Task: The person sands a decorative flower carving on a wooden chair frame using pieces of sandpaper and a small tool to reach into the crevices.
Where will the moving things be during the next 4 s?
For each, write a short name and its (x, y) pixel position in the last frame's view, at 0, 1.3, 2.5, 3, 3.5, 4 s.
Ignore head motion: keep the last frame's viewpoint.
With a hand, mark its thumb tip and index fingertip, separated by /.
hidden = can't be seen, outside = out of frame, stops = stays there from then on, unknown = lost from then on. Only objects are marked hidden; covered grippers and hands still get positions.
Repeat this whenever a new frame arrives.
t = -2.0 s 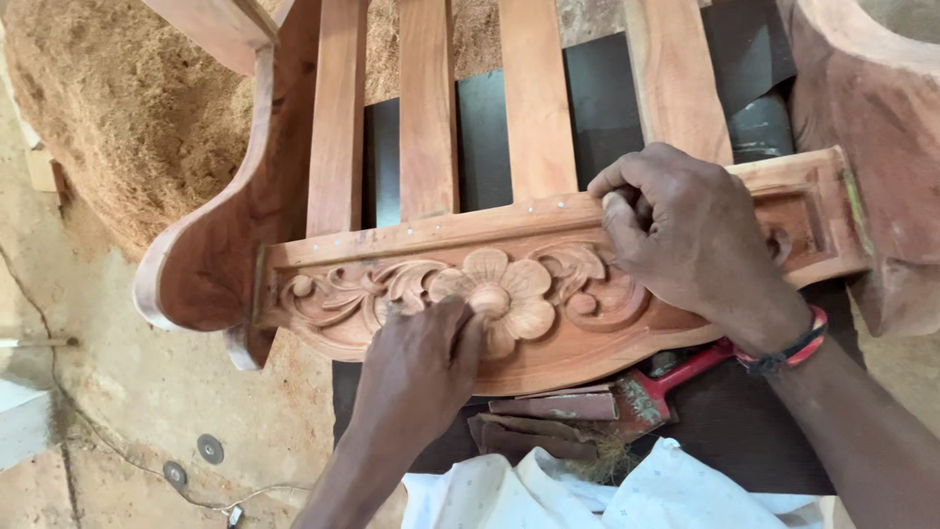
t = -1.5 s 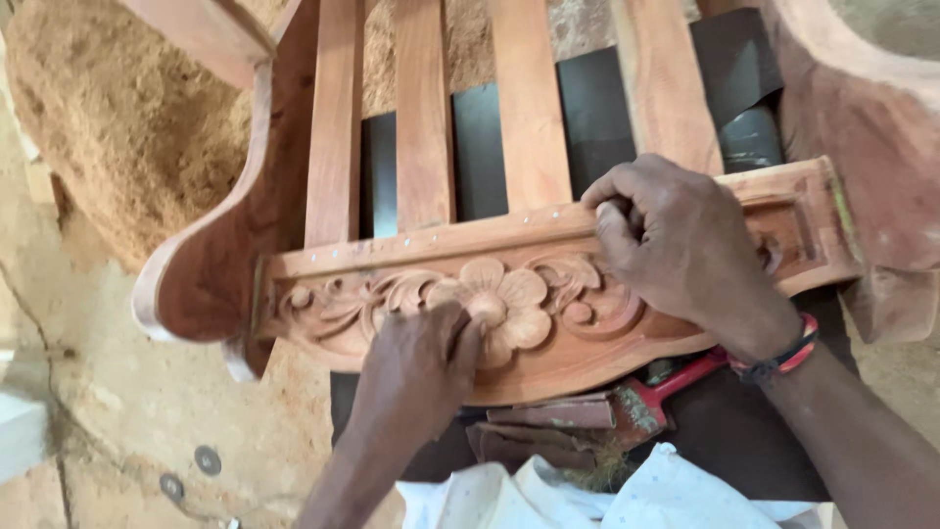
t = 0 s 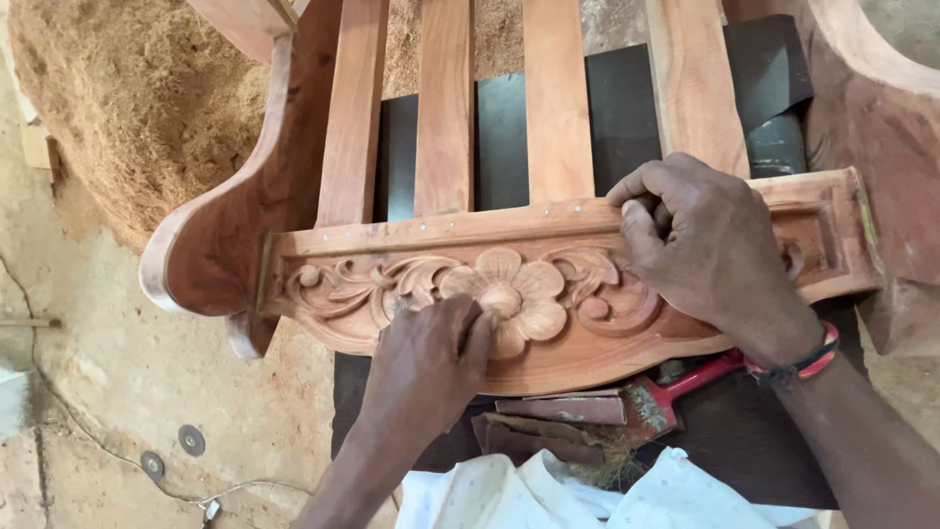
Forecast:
folded piece of maroon sandpaper: hidden hidden hidden (459, 435) (505, 291) (576, 327)
left hand: (488, 320)/(466, 333) (488, 331)/(469, 344) (493, 318)/(474, 329) (469, 337)/(463, 359) (459, 293)/(483, 345) (381, 278)/(356, 239)
right hand: (629, 206)/(620, 201) (634, 206)/(625, 201) (638, 204)/(628, 199) (638, 194)/(636, 185) (517, 320)/(506, 264) (547, 344)/(593, 335)

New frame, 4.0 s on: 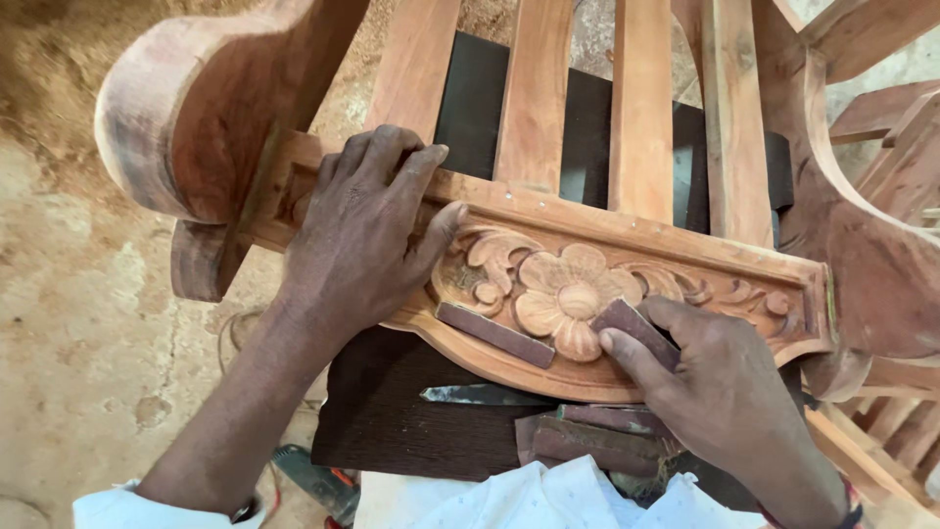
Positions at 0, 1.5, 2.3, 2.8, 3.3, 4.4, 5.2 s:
folded piece of maroon sandpaper: (636, 332) (663, 378) (653, 382) (642, 383) (651, 389) stops
left hand: (457, 215)/(431, 153) (456, 215)/(445, 140) (460, 218)/(451, 149) stops
right hand: (610, 340)/(638, 342) (638, 337)/(659, 361) (627, 335)/(657, 360) (620, 335)/(649, 363) (621, 333)/(649, 361) (625, 337)/(653, 367) (618, 331)/(653, 362)

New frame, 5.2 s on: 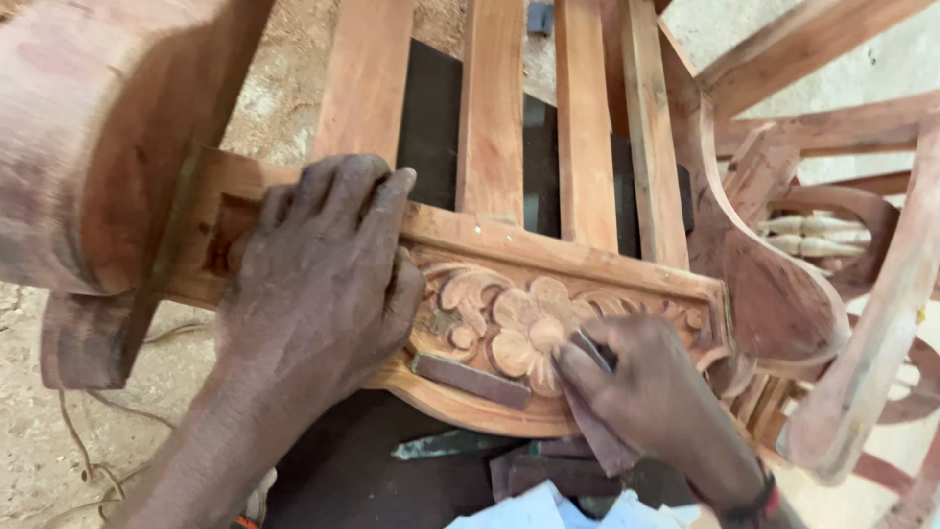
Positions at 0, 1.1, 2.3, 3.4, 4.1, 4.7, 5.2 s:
folded piece of maroon sandpaper: (592, 400) (593, 405) (594, 409) (610, 313) (607, 309) (607, 310) (527, 249)
left hand: (402, 253)/(388, 172) (403, 257)/(389, 173) (393, 251)/(385, 169) (455, 251)/(398, 161) (453, 247)/(414, 159) (454, 261)/(417, 162) (454, 267)/(414, 172)
right hand: (560, 349)/(591, 374) (559, 352)/(589, 376) (567, 357)/(589, 382) (593, 317)/(598, 282) (586, 303)/(595, 288) (587, 309)/(591, 291) (526, 259)/(536, 253)

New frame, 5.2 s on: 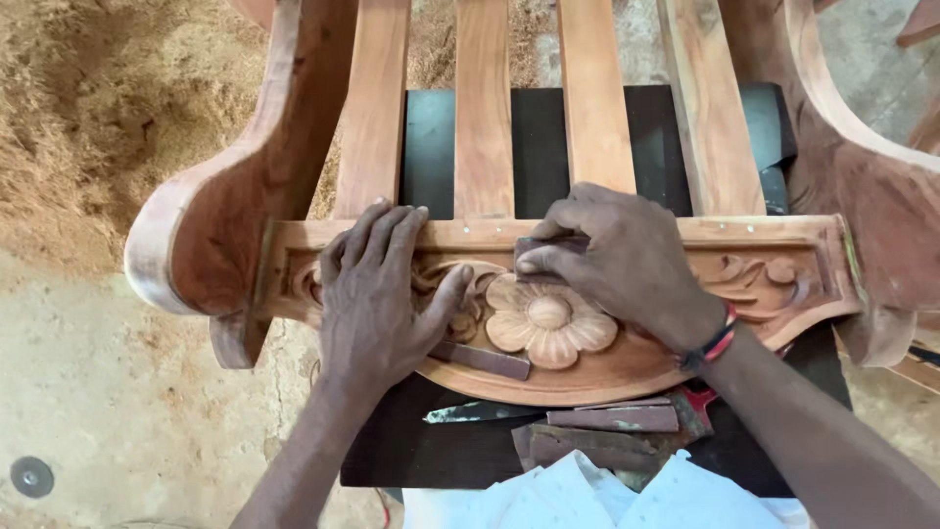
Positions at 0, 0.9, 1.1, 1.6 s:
folded piece of maroon sandpaper: (540, 253) (563, 256) (686, 232) (680, 284)
left hand: (466, 285)/(421, 223) (461, 280)/(419, 222) (463, 278)/(427, 221) (525, 268)/(485, 190)
right hand: (537, 263)/(555, 253) (544, 269)/(562, 253) (652, 234)/(655, 217) (654, 295)/(657, 273)

